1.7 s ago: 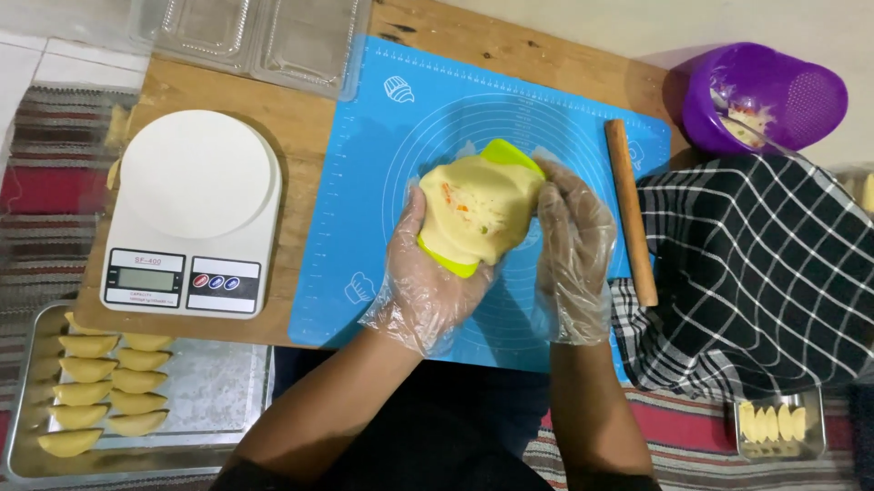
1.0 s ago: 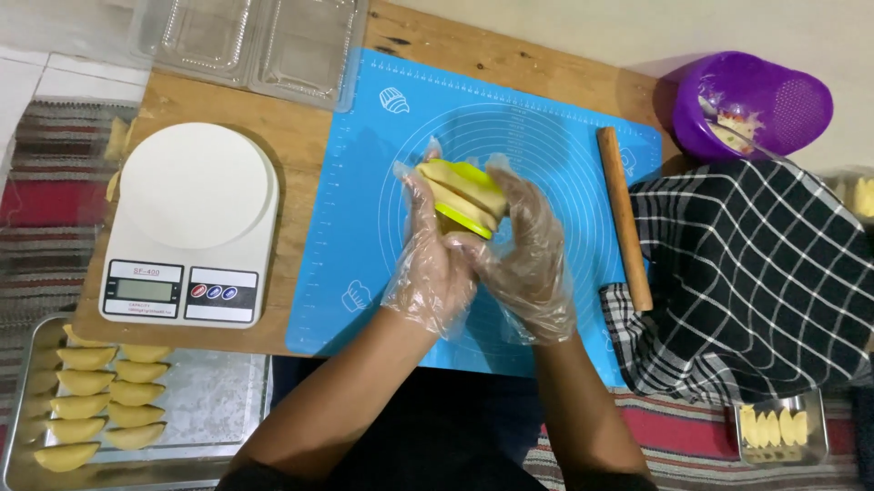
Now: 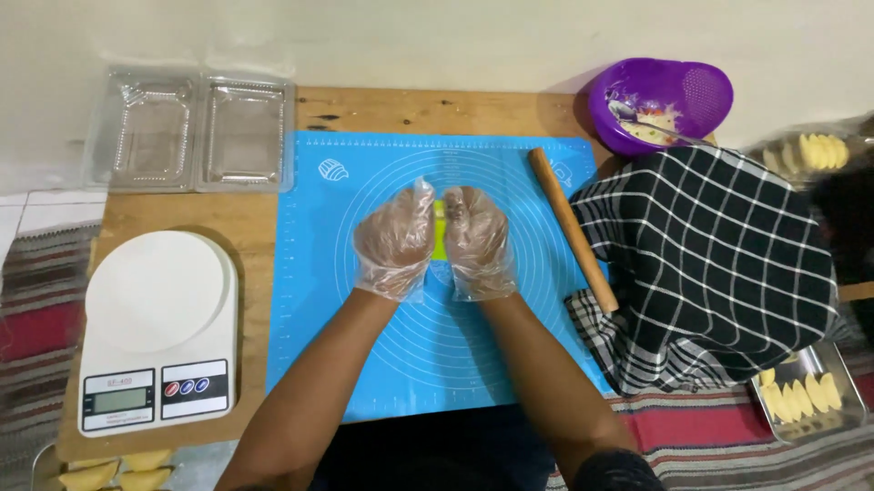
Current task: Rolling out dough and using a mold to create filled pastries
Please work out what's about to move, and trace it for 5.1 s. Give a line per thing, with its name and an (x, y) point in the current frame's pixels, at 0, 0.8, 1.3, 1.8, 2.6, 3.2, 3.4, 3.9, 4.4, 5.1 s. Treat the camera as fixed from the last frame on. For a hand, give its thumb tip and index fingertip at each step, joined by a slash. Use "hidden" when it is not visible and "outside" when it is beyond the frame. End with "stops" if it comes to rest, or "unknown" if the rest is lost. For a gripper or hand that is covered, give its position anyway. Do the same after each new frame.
left hand: (423, 207)/(414, 222) (412, 195)/(419, 226) (404, 196)/(409, 218) (408, 184)/(412, 212) (409, 205)/(408, 226) (418, 212)/(415, 232) (414, 196)/(419, 213) (406, 197)/(410, 216) (403, 197)/(412, 219) (430, 197)/(430, 210)
right hand: (451, 190)/(445, 210) (455, 185)/(459, 213) (457, 189)/(456, 213) (454, 187)/(455, 212) (440, 197)/(453, 230) (446, 197)/(454, 227) (457, 191)/(456, 221) (470, 192)/(459, 213) (469, 192)/(458, 209) (447, 200)/(451, 221)

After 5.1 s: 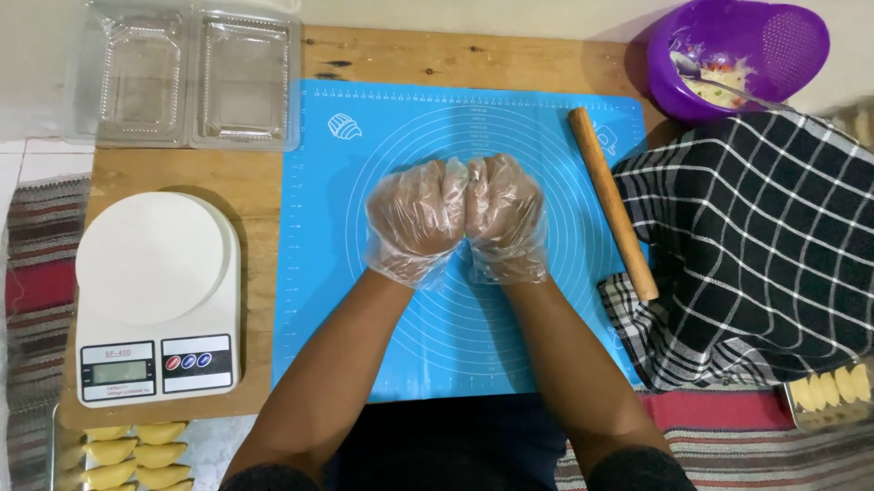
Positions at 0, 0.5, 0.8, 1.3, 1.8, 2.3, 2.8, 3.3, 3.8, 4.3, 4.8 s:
left hand: (456, 165)/(454, 180) (454, 171)/(444, 173) (456, 171)/(442, 166) (436, 157)/(427, 157) (433, 161)/(428, 160) (449, 186)/(448, 184) (451, 175)/(449, 168) (434, 160)/(429, 152) (426, 160)/(423, 170) (447, 169)/(442, 164) (442, 160)/(448, 182)
right hand: (473, 166)/(476, 191) (471, 163)/(482, 199) (475, 159)/(482, 201) (487, 152)/(485, 178) (498, 157)/(483, 182) (475, 174)/(480, 194) (469, 161)/(481, 197) (491, 158)/(485, 180) (506, 160)/(485, 175) (491, 162)/(485, 184) (469, 167)/(472, 196)

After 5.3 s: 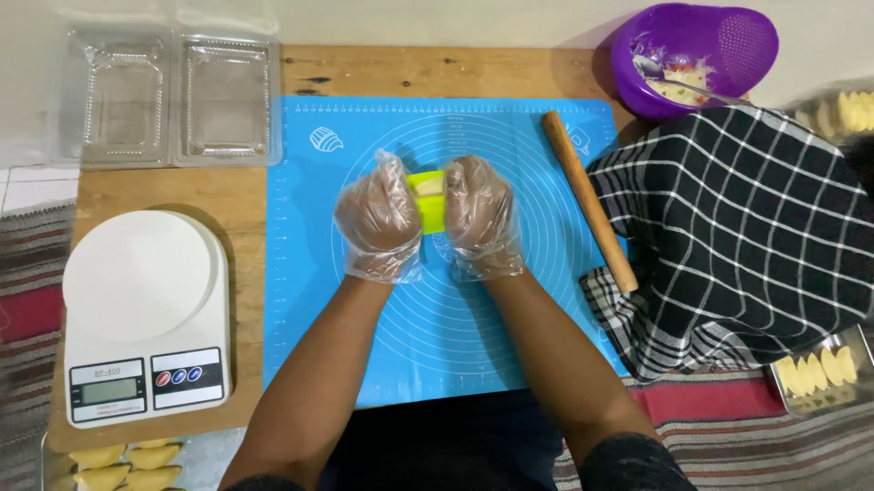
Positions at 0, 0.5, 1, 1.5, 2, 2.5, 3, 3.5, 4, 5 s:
lime green pastry mold: (430, 203) (433, 206) (435, 207) (437, 205) (435, 200) (433, 203) (437, 196) (436, 199) (474, 164) (452, 181)
filled pastry dough: (429, 187) (433, 191) (435, 191) (437, 190) (435, 183) (433, 188) (435, 184) (436, 181) (462, 150) hidden
left hand: (396, 163)/(402, 184) (420, 176)/(401, 165) (427, 172)/(415, 166) (401, 165)/(413, 194) (397, 157)/(409, 183) (427, 161)/(413, 166) (418, 160)/(418, 182) (410, 157)/(408, 148) (485, 185)/(458, 168) (441, 172)/(442, 149)
right hand: (454, 165)/(449, 181) (453, 169)/(445, 183) (446, 169)/(451, 194) (455, 163)/(454, 187) (469, 157)/(460, 184) (450, 166)/(452, 192) (448, 163)/(454, 196) (456, 159)/(453, 181) (540, 140)/(491, 155) (474, 143)/(480, 142)

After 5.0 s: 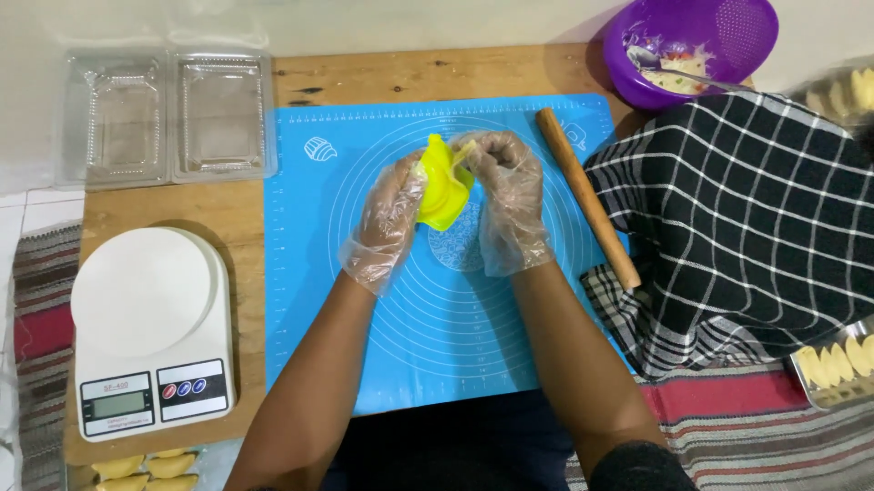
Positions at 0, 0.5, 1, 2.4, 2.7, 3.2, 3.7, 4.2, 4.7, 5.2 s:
lime green pastry mold: (441, 184) (421, 172) (407, 163) (402, 153) (385, 145) (386, 145) (381, 144) (376, 143) (433, 187) (473, 231)
excess dough scrap: (462, 158) (456, 163) (446, 171) (449, 171) (427, 174) (435, 177) (433, 182) (444, 169) (512, 140) (570, 127)
left hand: (429, 176)/(430, 153) (407, 146)/(420, 143) (389, 142)/(403, 138) (392, 143)/(393, 127) (372, 139)/(378, 124) (377, 140)/(380, 120) (373, 145)/(377, 126) (362, 137)/(373, 117) (427, 167)/(422, 147) (459, 206)/(453, 189)
right hand: (459, 145)/(465, 144) (454, 166)/(457, 156) (439, 180)/(435, 159) (427, 176)/(430, 150) (429, 174)/(426, 162) (417, 179)/(424, 155) (420, 180)/(425, 166) (434, 172)/(432, 150) (515, 128)/(514, 117) (558, 122)/(565, 111)

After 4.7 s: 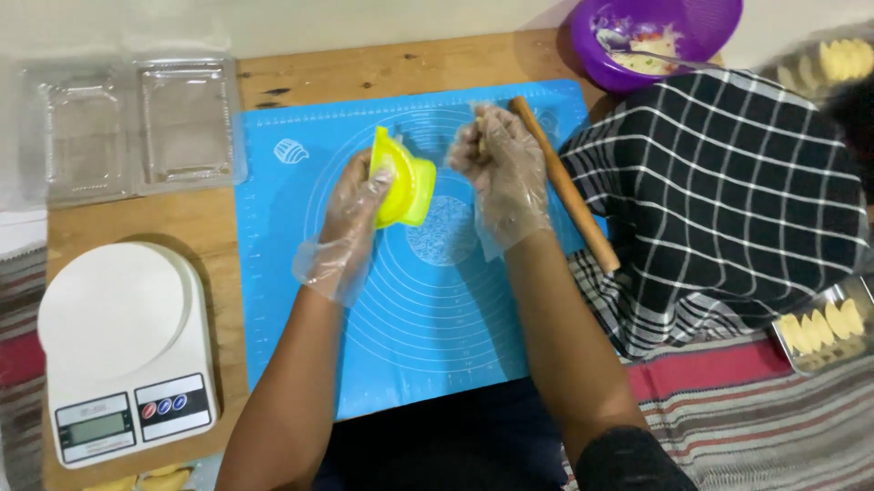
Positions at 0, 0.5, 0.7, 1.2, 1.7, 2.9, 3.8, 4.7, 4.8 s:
lime green pastry mold: (402, 183) (453, 225) (462, 227) stops
excess dough scrap: (481, 130) (535, 114) (567, 128) (651, 352) hidden hidden hidden hidden hidden
black checkered cloth: (713, 205) (713, 205) (713, 205) (713, 205) (713, 205) (748, 198) (751, 194) (695, 212) (684, 212)
left hand: (393, 163)/(389, 143) (432, 200)/(426, 184) (447, 199)/(437, 167) (605, 313)/(625, 243) (704, 265)/(702, 228) (852, 286)/outside (834, 302)/outside (678, 102)/(638, 102) (674, 105)/(636, 115)
right hand: (483, 117)/(481, 107) (522, 110)/(530, 97) (535, 129)/(562, 101) (647, 357)/(641, 333) (821, 323)/(792, 318) (774, 268)/(800, 247) (770, 313)/(767, 305) (863, 309)/(858, 302) (871, 279)/outside

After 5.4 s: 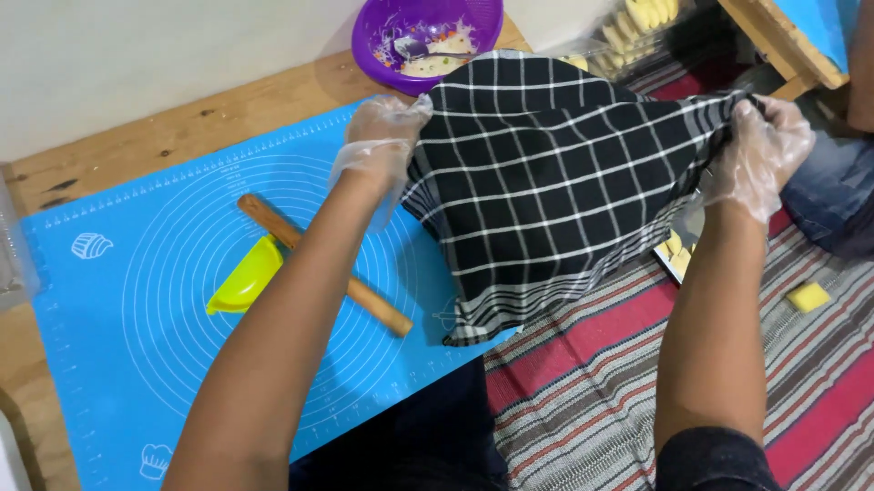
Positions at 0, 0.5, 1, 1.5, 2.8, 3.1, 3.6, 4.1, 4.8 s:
lime green pastry mold: (247, 277) (247, 277) (247, 277) (245, 282) (229, 294) (222, 317) (152, 430) outside outside
filled pastry dough: hidden hidden hidden hidden hidden (241, 306) (190, 406) outside outside
black checkered cloth: (546, 188) (543, 178) (538, 161) (538, 161) (538, 161) (538, 161) (538, 161) (538, 161) hidden
wooden rolling pin: (325, 265) (325, 265) (325, 265) (294, 261) (425, 218) (425, 218) (425, 218) (425, 218) hidden
left hand: (424, 99)/(408, 133) (424, 108)/(403, 150) (319, 137)/(311, 135) (270, 310)/(214, 252) (258, 299)/(197, 274) (233, 329)/(185, 297) (49, 476)/(132, 400) outside outside
right hand: (741, 112)/(739, 107) (703, 86)/(729, 69) (479, 316)/(484, 306) (323, 299)/(315, 281) (259, 304)/(257, 286) (259, 315)/(256, 295) (224, 355)/(211, 340) outside outside

